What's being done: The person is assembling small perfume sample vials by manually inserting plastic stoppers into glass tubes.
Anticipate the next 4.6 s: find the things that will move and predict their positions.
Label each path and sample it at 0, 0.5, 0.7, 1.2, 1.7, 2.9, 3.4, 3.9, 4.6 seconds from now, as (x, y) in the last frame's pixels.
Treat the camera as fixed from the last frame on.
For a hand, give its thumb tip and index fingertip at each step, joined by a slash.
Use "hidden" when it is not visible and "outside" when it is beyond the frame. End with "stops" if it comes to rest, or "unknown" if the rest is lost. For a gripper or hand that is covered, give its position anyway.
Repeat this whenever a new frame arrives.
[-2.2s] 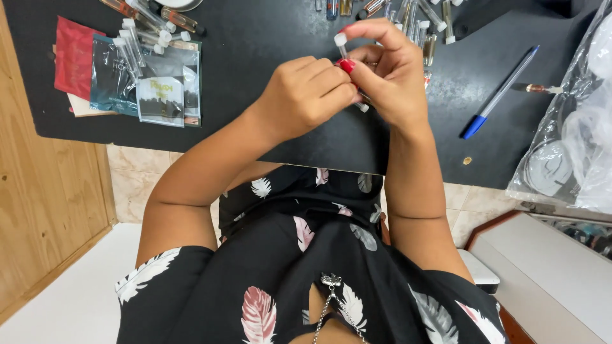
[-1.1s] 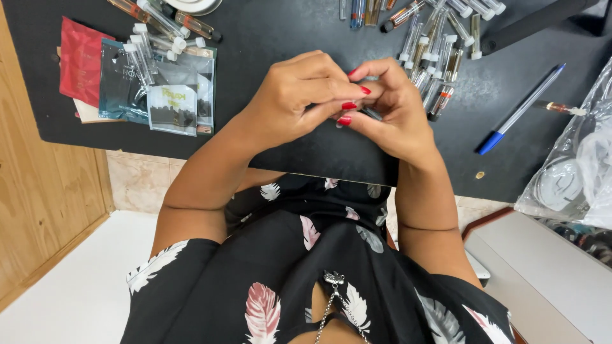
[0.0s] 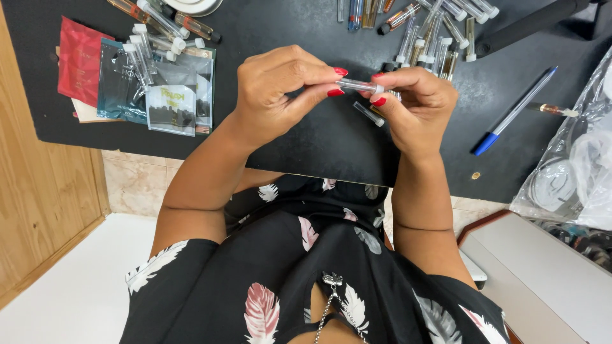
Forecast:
clear sample vial with white stopper: (360, 86) (360, 87) (360, 88) (360, 92) (364, 95) (311, 17) hidden hidden hidden
clear sample vial with white stopper: (340, 10) (340, 10) (340, 10) (340, 10) (340, 10) (340, 10) hidden hidden outside
left hand: (343, 83)/(339, 78) (343, 86)/(340, 83) (343, 86)/(341, 84) (344, 88)/(343, 86) (346, 91)/(343, 90) (277, 24)/(277, 32) unknown
right hand: (369, 90)/(377, 82) (378, 82)/(372, 86) (383, 84)/(371, 89) (388, 78)/(368, 103) (391, 73)/(371, 112) (434, 70)/(390, 79) (486, 58)/(415, 55) (483, 44)/(411, 47) (437, 39)/(387, 51)

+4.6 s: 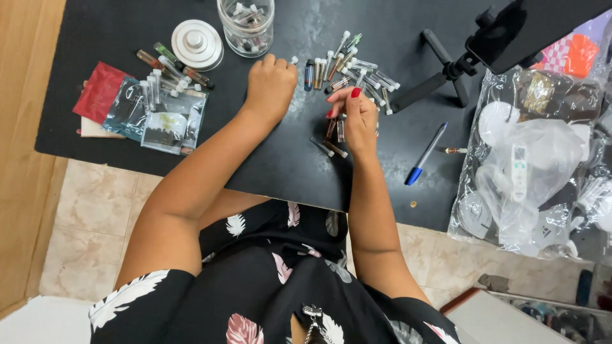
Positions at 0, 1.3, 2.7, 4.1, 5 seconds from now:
clear sample vial with white stopper: (292, 63) (342, 98) (332, 101) (327, 108) (188, 85)
left hand: (281, 80)/(286, 81) (325, 93)/(332, 84) (315, 90)/(316, 87) (313, 96)/(315, 92) (200, 64)/(198, 76)
right hand: (355, 89)/(328, 101) (357, 102)/(360, 99) (339, 105)/(340, 96) (341, 111)/(340, 103) (359, 94)/(360, 82)

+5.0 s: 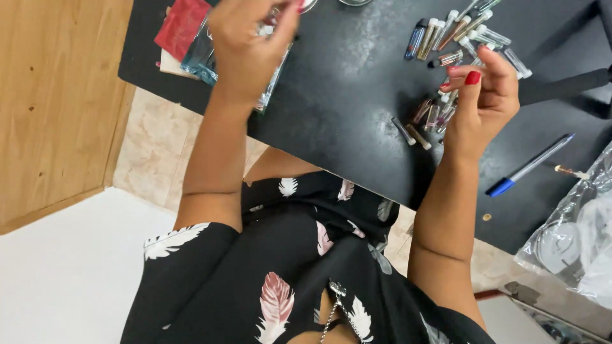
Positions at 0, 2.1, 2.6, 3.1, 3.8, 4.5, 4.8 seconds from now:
clear sample vial with white stopper: (404, 131) (415, 92) (430, 65) (427, 72) (414, 89) (430, 75) (429, 74)
left hand: outside/(287, 13) (398, 88)/(396, 90) (416, 71)/(427, 58) (410, 59)/(412, 56) (405, 72)/(425, 72) (415, 67)/(414, 60) (415, 64)/(415, 61)

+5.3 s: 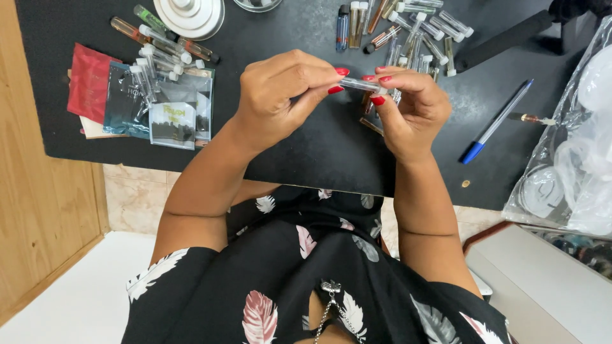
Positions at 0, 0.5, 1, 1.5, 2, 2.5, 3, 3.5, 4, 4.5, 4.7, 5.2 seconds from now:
blue vial with black cap: (342, 28) (342, 28) (342, 28) (342, 28) (345, 39) (348, 49) (350, 60) (359, 75) (358, 85) (358, 84) (358, 83) (259, 68)
left hand: (340, 78)/(340, 78) (342, 83)/(342, 84) (341, 83)/(343, 86) outside/(233, 35) (343, 53)/(351, 28) (332, 33)/(319, 22) (346, 63)/(341, 59) (338, 77)/(341, 66) (346, 86)/(345, 75) (345, 86)/(345, 75) (344, 85)/(346, 80) (258, 72)/(257, 68)
right hand: (377, 92)/(385, 85) (383, 97)/(383, 88) (380, 96)/(382, 89) (433, 47)/(439, 36) (407, 34)/(402, 36) (387, 40)/(381, 38) (361, 63)/(359, 53) (377, 79)/(382, 76) (378, 89)/(381, 82) (378, 85)/(380, 82) (379, 84)/(381, 79) (367, 77)/(377, 52)

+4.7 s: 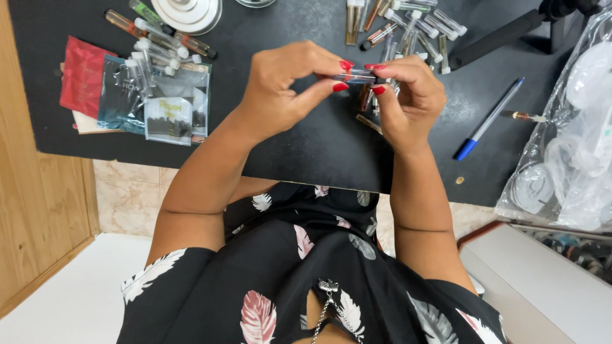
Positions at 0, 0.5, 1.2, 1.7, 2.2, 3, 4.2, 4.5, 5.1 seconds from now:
blue vial with black cap: (357, 76) (258, 60) (166, 103) (178, 117) (158, 79) stops
labelled reddish vial with black cap: (378, 35) (378, 35) (378, 35) (378, 35) (378, 35) (382, 59) (365, 87) (365, 91) (412, 312)
left hand: (343, 78)/(345, 72) (257, 64)/(257, 60) (161, 97)/(161, 95) (175, 102)/(182, 101) (369, 51)/(362, 38) (381, 85)/(361, 64) (355, 89)/(353, 71) (355, 92)/(352, 75) (383, 302)/(406, 282)
right hand: (378, 78)/(379, 73) (366, 71)/(375, 46) (377, 57)/(369, 53) (436, 36)/(426, 32) (432, 27)/(423, 22) (389, 59)/(395, 38) (389, 99)/(390, 84) (391, 102)/(388, 89) (425, 85)/(388, 65)

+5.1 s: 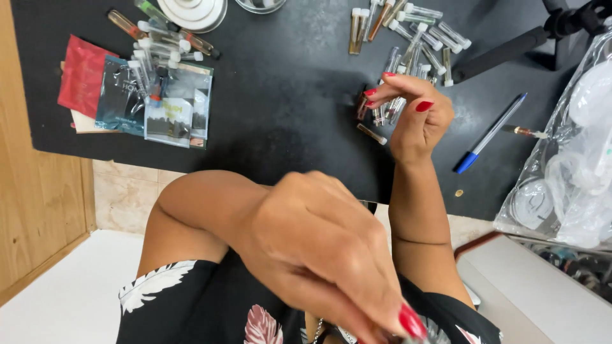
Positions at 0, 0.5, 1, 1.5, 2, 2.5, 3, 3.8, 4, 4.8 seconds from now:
labelled reddish vial with black cap: (402, 336) (389, 281) hidden hidden hidden hidden hidden hidden hidden hidden
dark amber vial with black cap: (363, 105) (363, 105) (363, 105) (363, 105) (360, 79) (370, 86) (361, 93) (359, 101) (359, 101) (361, 106)
left hand: (373, 327)/(396, 308) (341, 242)/(345, 229) outside/(242, 25) (365, 112)/(347, 89) (341, 86)/(335, 79) (353, 77)/(354, 78) (354, 100)/(349, 84) (348, 109)/(339, 96) (350, 110)/(339, 96) (345, 104)/(332, 106)
right hand: (425, 101)/(389, 78) (441, 93)/(403, 73) (462, 66)/(426, 45) (446, 52)/(414, 38) (381, 67)/(373, 61) (377, 84)/(378, 80) (373, 99)/(373, 87) (364, 113)/(373, 96) (363, 111)/(373, 102) (356, 115)/(365, 98)

